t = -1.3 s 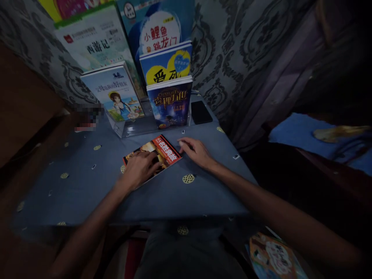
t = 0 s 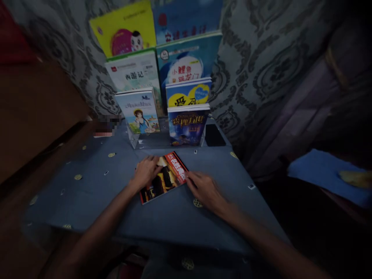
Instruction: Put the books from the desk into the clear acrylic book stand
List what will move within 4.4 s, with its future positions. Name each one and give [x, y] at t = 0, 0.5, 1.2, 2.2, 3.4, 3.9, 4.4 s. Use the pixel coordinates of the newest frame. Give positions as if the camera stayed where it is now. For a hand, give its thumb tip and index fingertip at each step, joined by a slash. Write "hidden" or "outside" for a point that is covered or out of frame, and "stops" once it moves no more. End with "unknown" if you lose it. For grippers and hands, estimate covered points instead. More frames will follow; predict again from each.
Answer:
red and black landmarks book (名胜典故): [162, 176] [162, 181] [155, 157] [139, 153] [144, 132] [144, 128] [145, 129]
right hand: [188, 178]/[184, 180] [184, 170]/[188, 164] [166, 167]/[167, 170] [160, 158]/[148, 148] [151, 129]/[152, 125] [156, 128]/[156, 126] [156, 128]/[156, 123]

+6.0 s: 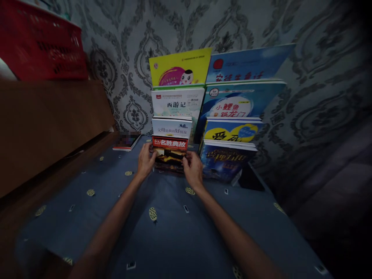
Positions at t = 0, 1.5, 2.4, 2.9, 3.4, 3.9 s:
red and black landmarks book (名胜典故): [170, 155] [169, 157] [169, 161] [167, 163] [168, 160] [168, 160]
left hand: [155, 152]/[155, 145] [152, 145]/[153, 150] [151, 149]/[152, 152] [151, 158]/[153, 157] [133, 153]/[131, 147] [132, 149]/[128, 148]
right hand: [185, 157]/[184, 154] [186, 158]/[183, 149] [187, 165]/[185, 156] [187, 172]/[184, 162] [175, 196]/[167, 190] [175, 196]/[166, 194]

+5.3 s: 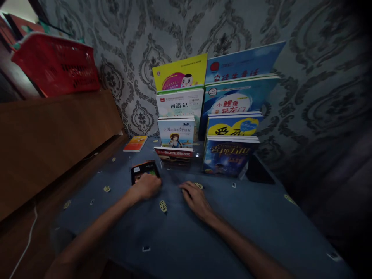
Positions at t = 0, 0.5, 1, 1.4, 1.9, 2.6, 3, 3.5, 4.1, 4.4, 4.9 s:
orange and black animal book with lion cover (动物王国): [145, 174] [158, 202] [215, 223] [245, 235] [240, 231] [248, 231] [240, 234] [235, 233] [235, 231] [238, 233] [231, 235]
left hand: [158, 185]/[156, 186] [147, 184]/[147, 178] [185, 205]/[184, 196] [206, 210]/[206, 206] [207, 211]/[210, 203] [204, 234]/[217, 225] [205, 211]/[211, 206] [202, 221]/[206, 217] [208, 220]/[210, 208] [232, 215]/[232, 202] [243, 209]/[235, 204]
right hand: [184, 189]/[176, 189] [185, 190]/[178, 189] [196, 239]/[189, 223] [218, 232]/[212, 213] [244, 227]/[246, 208] [257, 231]/[260, 219] [275, 270]/[266, 268] [193, 204]/[187, 195] [234, 197]/[222, 189] [239, 194]/[224, 188] [241, 191]/[229, 182]

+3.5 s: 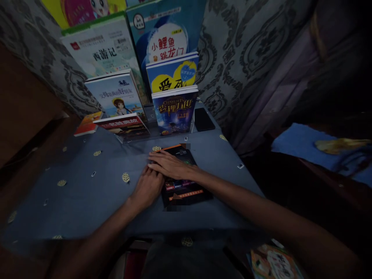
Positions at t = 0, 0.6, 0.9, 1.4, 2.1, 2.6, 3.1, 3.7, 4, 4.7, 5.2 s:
orange and black animal book with lion cover (动物王国): [182, 176] [180, 174] [181, 175] [175, 178] [165, 184] [165, 185] [167, 184] [173, 165] stops
left hand: [161, 176]/[165, 172] [165, 174]/[167, 164] [182, 163]/[183, 153] [189, 155]/[185, 154] [189, 162]/[182, 164] [190, 162]/[182, 167] [164, 214]/[176, 184] [181, 193]/[184, 176] [180, 193]/[184, 180] [178, 191]/[183, 184] [164, 173]/[162, 162]
right hand: [148, 167]/[146, 160] [183, 148]/[176, 144] [186, 145]/[177, 143] [187, 142]/[180, 137] [193, 137]/[185, 138] [196, 140]/[186, 144] [187, 153]/[194, 161] [187, 156]/[186, 162] [199, 195]/[192, 195] [194, 197]/[185, 187] [190, 192]/[186, 191]

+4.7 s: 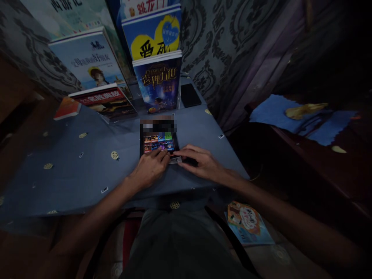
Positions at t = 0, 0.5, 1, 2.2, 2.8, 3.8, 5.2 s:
left hand: [165, 161]/[170, 156] [152, 147]/[150, 138] [150, 134]/[148, 126] [147, 142]/[153, 137] [151, 140]/[157, 134] [178, 165]/[181, 162] [150, 134]/[150, 125]
right hand: [179, 163]/[170, 155] [176, 160]/[173, 160] [173, 153]/[171, 140] [147, 137]/[138, 130] [174, 128]/[168, 121] [175, 138]/[168, 130] [165, 130]/[169, 118]

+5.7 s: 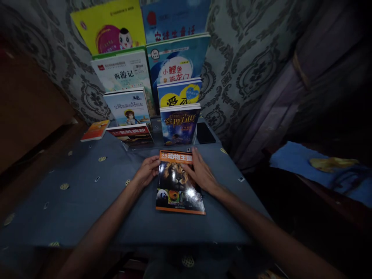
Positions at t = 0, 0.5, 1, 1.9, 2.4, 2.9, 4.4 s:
orange and black animal book with lion cover (动物王国): [178, 180] [174, 167] [175, 167] [138, 167] [129, 136] [133, 133] [137, 131]
left hand: [165, 161]/[165, 159] [157, 147]/[160, 145] unknown
right hand: [182, 163]/[189, 148] [189, 146]/[181, 151] [194, 160]/[184, 154] [161, 168]/[147, 159] [146, 132]/[140, 131] [148, 130]/[145, 129] [153, 131]/[151, 132]

